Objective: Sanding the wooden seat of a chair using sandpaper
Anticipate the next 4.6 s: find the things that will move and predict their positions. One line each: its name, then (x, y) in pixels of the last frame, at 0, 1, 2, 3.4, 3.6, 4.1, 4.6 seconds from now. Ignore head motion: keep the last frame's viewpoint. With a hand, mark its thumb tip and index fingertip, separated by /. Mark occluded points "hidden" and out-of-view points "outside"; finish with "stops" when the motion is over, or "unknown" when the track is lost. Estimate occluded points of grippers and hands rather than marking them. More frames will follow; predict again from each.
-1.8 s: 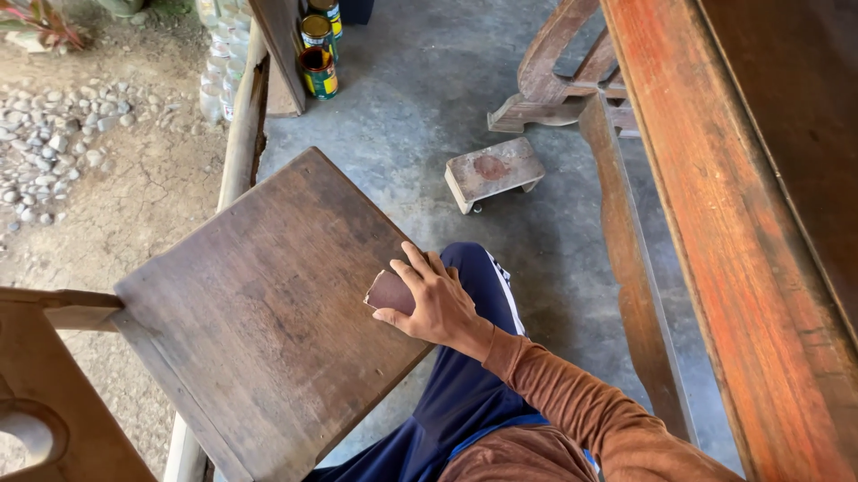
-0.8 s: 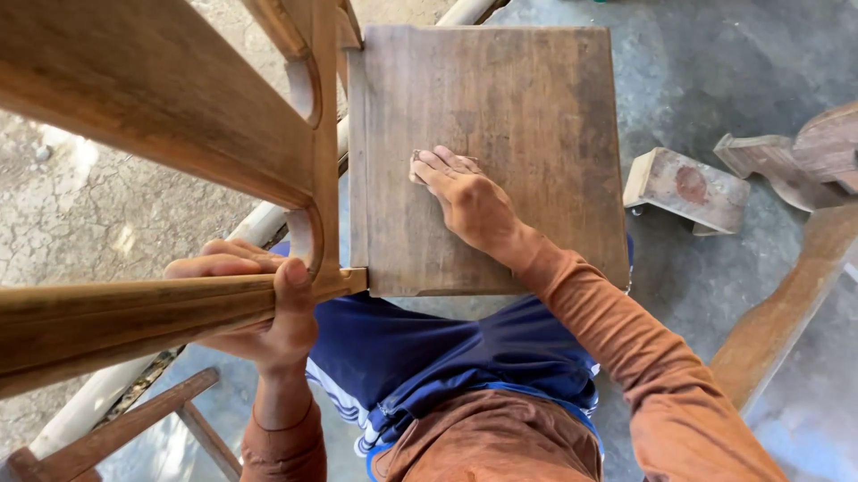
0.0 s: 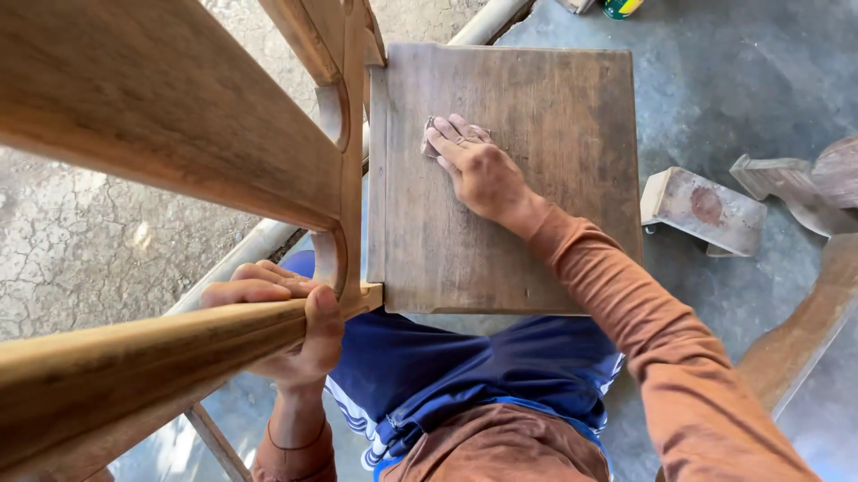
wooden chair: (463, 181) (494, 172) (501, 188) (499, 179) (505, 167) (502, 166) (498, 179)
folded piece of sandpaper: (442, 137) (427, 173) (466, 56) (459, 198) (496, 147) (434, 253) (528, 195)
left hand: (329, 284)/(276, 295) (329, 286)/(278, 291) (328, 287)/(273, 294) (330, 272)/(274, 281) (339, 268)/(281, 272) (341, 259)/(284, 264) (346, 261)/(292, 265)
right hand: (438, 171)/(429, 142) (415, 232)/(424, 149) (414, 96)/(444, 40) (449, 282)/(457, 192) (472, 235)/(481, 160) (441, 342)/(439, 245) (492, 286)/(511, 206)

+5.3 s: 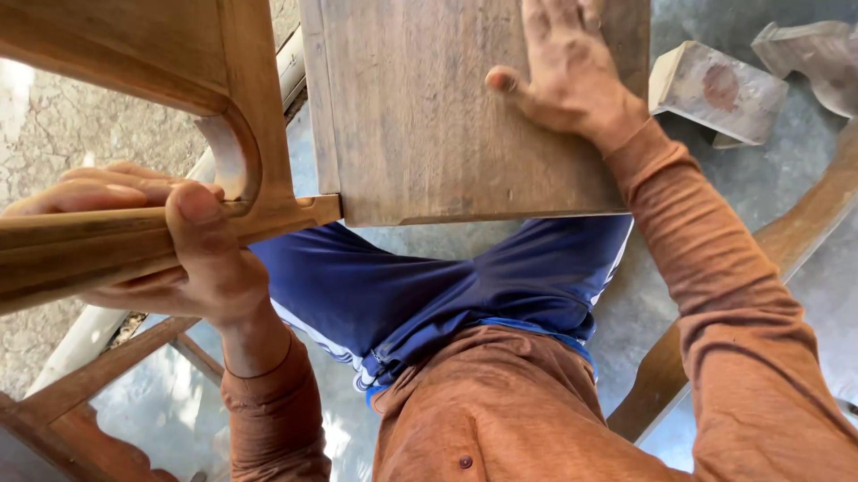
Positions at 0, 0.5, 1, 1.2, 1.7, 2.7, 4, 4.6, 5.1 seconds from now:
wooden chair: (436, 87) (448, 32) (456, 35) (448, 44) (463, 53) (457, 71) (481, 51) (481, 47) (487, 46)
folded piece of sandpaper: (476, 118) (455, 143) (426, 168) (506, 153) (497, 137) (573, 155) (554, 178) (451, 188) (539, 177)
left hand: (174, 175)/(93, 192) (180, 162)/(96, 171) (197, 157)/(135, 165) (197, 160)/(133, 174) (211, 158)/(155, 177) (228, 164)/(162, 185) (220, 185)/(188, 172) (218, 170)/(183, 178) (209, 172)/(178, 175)
right hand: (487, 83)/outside (424, 264)/(431, 150) (375, 275)/(401, 158) (431, 251)/(476, 144) (425, 253)/(466, 140) (477, 233)/(531, 148) (529, 206)/(523, 180) (460, 208)/(441, 183) (526, 202)/(517, 177)

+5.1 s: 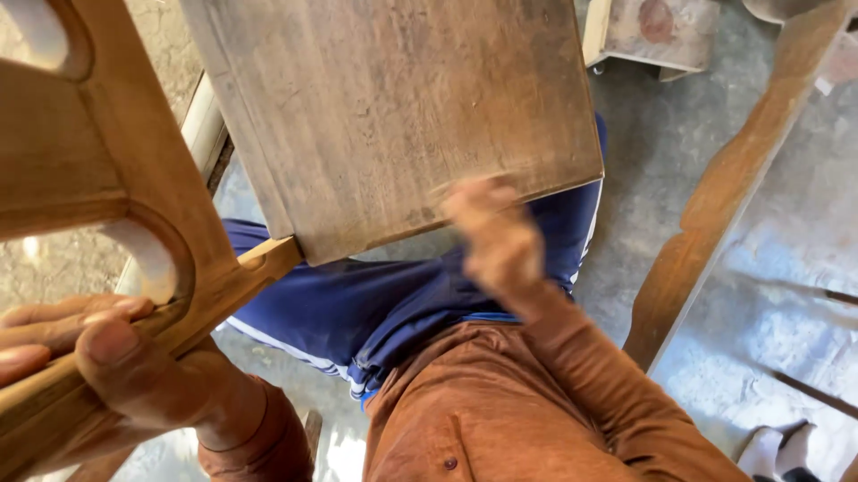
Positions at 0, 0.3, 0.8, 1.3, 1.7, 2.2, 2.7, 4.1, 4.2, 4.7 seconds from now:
wooden chair: (362, 100) (360, 95) (348, 88) (373, 98) (335, 93) (333, 85) (329, 66) (379, 83) (380, 90) (379, 105)
folded piece of sandpaper: (472, 191) (378, 218) (447, 105) (422, 12) (416, 36) outside outside (398, 155) (427, 145) (526, 57)
left hand: (71, 345)/(41, 353) (69, 330)/(23, 354) (107, 303)/(19, 346) (169, 359)/(87, 345) (103, 332)/(15, 381) (109, 332)/(3, 378) (102, 331)/outside (103, 354)/outside (99, 362)/outside (41, 362)/outside
right hand: (467, 217)/(448, 200) (402, 241)/(363, 227) (436, 130)/(413, 106) (424, 38)/(402, 21) (422, 43)/(405, 48) outside outside (412, 167)/(376, 136) (423, 150)/(399, 142) (509, 89)/(500, 47)

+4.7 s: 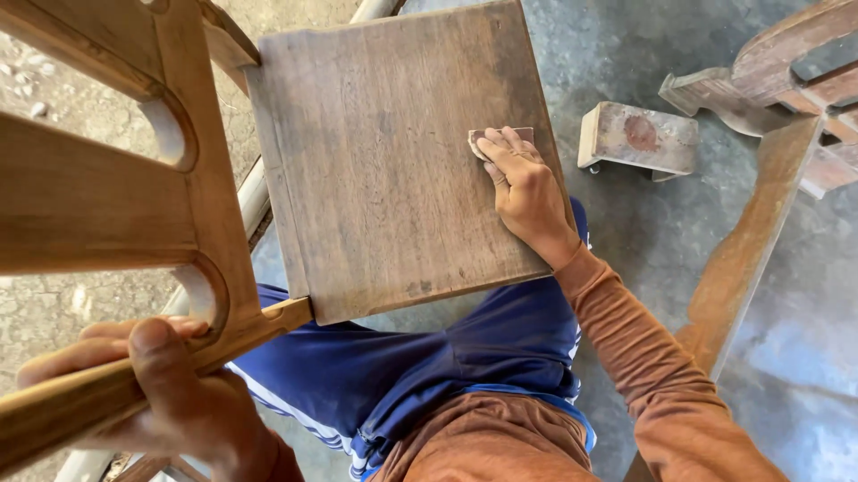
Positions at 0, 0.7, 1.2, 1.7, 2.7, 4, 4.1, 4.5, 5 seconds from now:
wooden chair: (382, 167) (374, 166) (391, 172) (376, 174) (329, 163) (370, 125) (368, 134) (377, 120) (377, 120)
folded piece of sandpaper: (500, 143) (498, 193) (491, 183) (478, 138) hidden hidden hidden hidden hidden
left hand: (136, 319)/(88, 344) (47, 183)/(67, 206) (19, 242)/(52, 238) (58, 215)/(85, 222) (89, 172)/(4, 165) (381, 201)/(375, 150) (379, 198)/(377, 150) (375, 198)/(381, 154) (369, 194)/(381, 155)
right hand: (489, 166)/(480, 137) (454, 232)/(481, 183) (462, 239)/(477, 170) (432, 197)/(473, 121) unknown

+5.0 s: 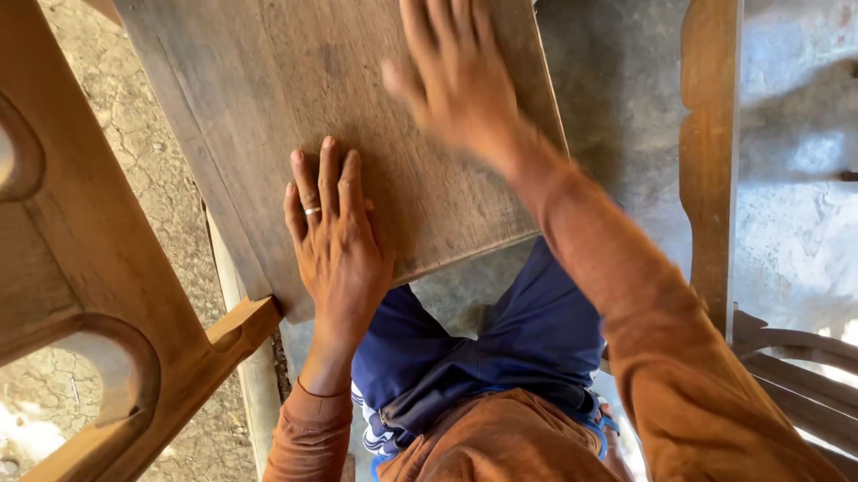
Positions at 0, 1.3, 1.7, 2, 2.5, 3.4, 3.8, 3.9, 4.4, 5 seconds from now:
wooden chair: (322, 120) (339, 116) (324, 129) (323, 127) (340, 154) (358, 148) (352, 113) (347, 103) (365, 98) (353, 91)
left hand: (366, 203)/(351, 155) (320, 221)/(299, 172) (305, 227)/(288, 177) (302, 227)/(285, 177) (310, 232)/(289, 179) (318, 246)/(296, 188) (335, 240)/(315, 176) (333, 242)/(315, 178) (343, 233)/(329, 170) (349, 233)/(335, 171)

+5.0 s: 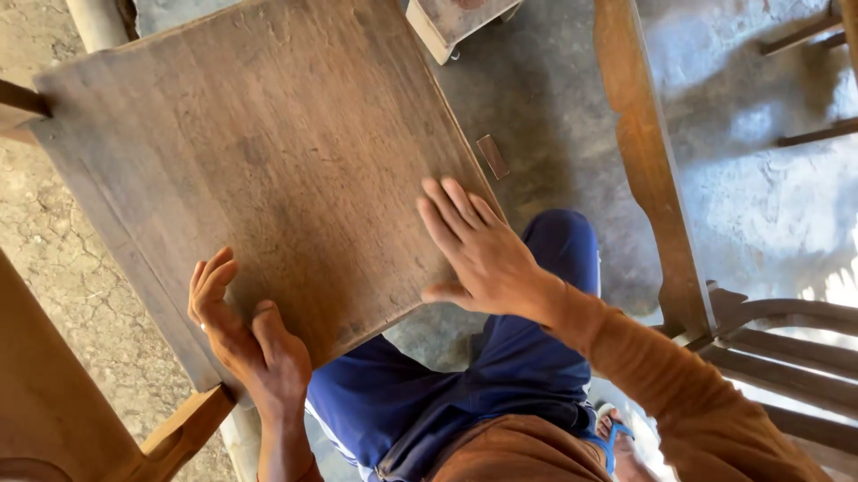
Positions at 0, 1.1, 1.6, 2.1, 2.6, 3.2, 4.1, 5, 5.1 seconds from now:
wooden chair: (248, 181) (271, 216) (292, 224) (297, 215) (282, 223) (271, 257) (297, 320) (242, 338) (242, 338)
left hand: (269, 316)/(240, 261) (287, 309)/(262, 259) (296, 308)/(275, 261) (297, 307)/(281, 263) (289, 300)/(269, 254) (261, 312)/(233, 260) (234, 348)/(200, 283) outside outside
right hand: (413, 269)/(417, 177) (351, 145)/(373, 61) (347, 123)/(369, 33) (382, 177)/(408, 86) (391, 227)/(412, 131) (391, 286)/(406, 192) (391, 346)/(406, 230) (431, 286)/(449, 192) (431, 279)/(454, 186)

